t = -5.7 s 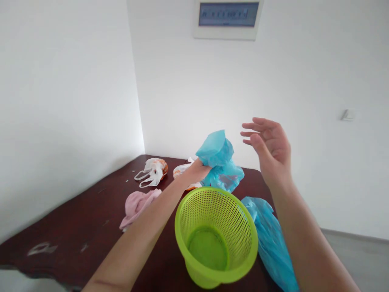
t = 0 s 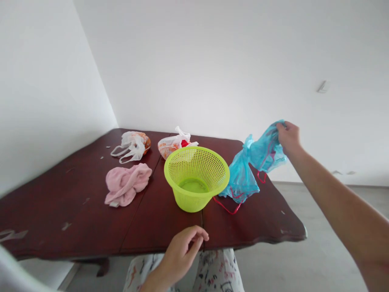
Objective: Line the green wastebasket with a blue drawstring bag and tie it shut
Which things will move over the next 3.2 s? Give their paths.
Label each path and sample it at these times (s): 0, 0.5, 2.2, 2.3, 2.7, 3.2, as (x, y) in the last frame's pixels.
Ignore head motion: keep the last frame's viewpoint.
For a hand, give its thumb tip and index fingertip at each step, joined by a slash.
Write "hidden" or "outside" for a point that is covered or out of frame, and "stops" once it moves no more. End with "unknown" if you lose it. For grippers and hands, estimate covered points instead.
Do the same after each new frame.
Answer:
blue drawstring bag: hidden (278, 151) (213, 120) (207, 115) (221, 110) (215, 142)
left hand: (204, 235)/(208, 241) (237, 205)/(223, 158) (177, 4)/(176, 8) (187, 17)/(187, 44) (213, 28)/(212, 60) (194, 100)/(191, 115)

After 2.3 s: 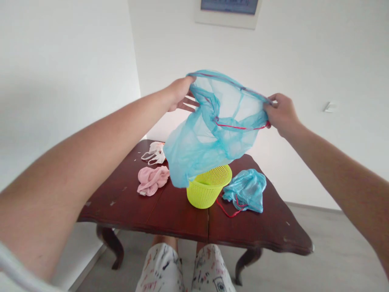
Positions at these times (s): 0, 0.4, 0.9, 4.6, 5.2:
blue drawstring bag: (213, 130) (223, 127) (218, 147) (206, 172) (208, 173)
left hand: (203, 85)/(203, 92) (215, 88)/(216, 99) (205, 120)/(203, 129) unknown
right hand: (263, 108)/(267, 103) (267, 102)/(273, 99) (254, 123)/(256, 122) (224, 179)/(227, 175) (219, 178)/(215, 167)

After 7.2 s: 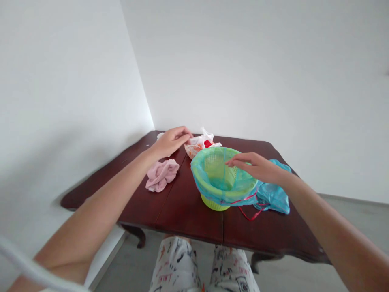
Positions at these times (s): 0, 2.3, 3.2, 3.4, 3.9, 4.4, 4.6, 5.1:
white and orange plastic bag with loop handles: (160, 136) (216, 182) (224, 184) (221, 178) stops
left hand: (191, 136)/(192, 139) (222, 191)/(235, 176) (225, 179)/(226, 177) (222, 160)/(225, 163) (202, 197)/(206, 201) (208, 190)/(212, 193) (214, 183)/(216, 184) (198, 169)/(189, 165)
right hand: (230, 164)/(226, 169) (257, 192)/(252, 200) (255, 193)/(252, 201) (258, 196)/(253, 199) (245, 202)/(244, 199) (247, 196)/(242, 193) (242, 188)/(240, 189) (258, 178)/(258, 180)

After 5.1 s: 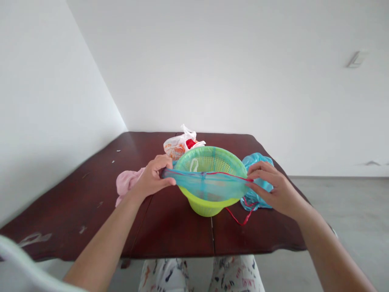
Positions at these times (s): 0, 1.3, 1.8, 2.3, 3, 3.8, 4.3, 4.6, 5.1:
blue drawstring bag: (210, 182) (219, 160) (216, 159) (211, 159) (212, 162) (213, 159) (214, 161) (212, 163) (217, 161)
left hand: (176, 182)/(166, 176) (169, 127)/(176, 122) (163, 134)/(159, 136) (162, 130)/(153, 133) (160, 129)/(167, 126) (144, 102)/(143, 122) (121, 97)/(162, 106) (124, 101)/(184, 118) (139, 100)/(172, 126)
right hand: (247, 182)/(247, 184) (278, 133)/(291, 116) (277, 129)/(274, 117) (269, 116)/(279, 111) (283, 116)/(277, 117) (295, 115)/(296, 122) (313, 120)/(270, 129) (300, 120)/(242, 126) (291, 117)/(262, 129)

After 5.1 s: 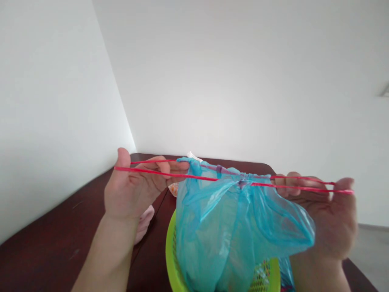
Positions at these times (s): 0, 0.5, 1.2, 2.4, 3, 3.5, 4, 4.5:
blue drawstring bag: (228, 225) (226, 225) (222, 223) outside outside outside outside hidden
left hand: (124, 146)/(167, 176) (122, 163)/(201, 168) (114, 139)/(148, 149) outside (237, 201)/(240, 236) (213, 176)/(230, 195) unknown
right hand: (355, 181)/(299, 190) (384, 197)/(261, 171) (366, 180)/(312, 177) unknown

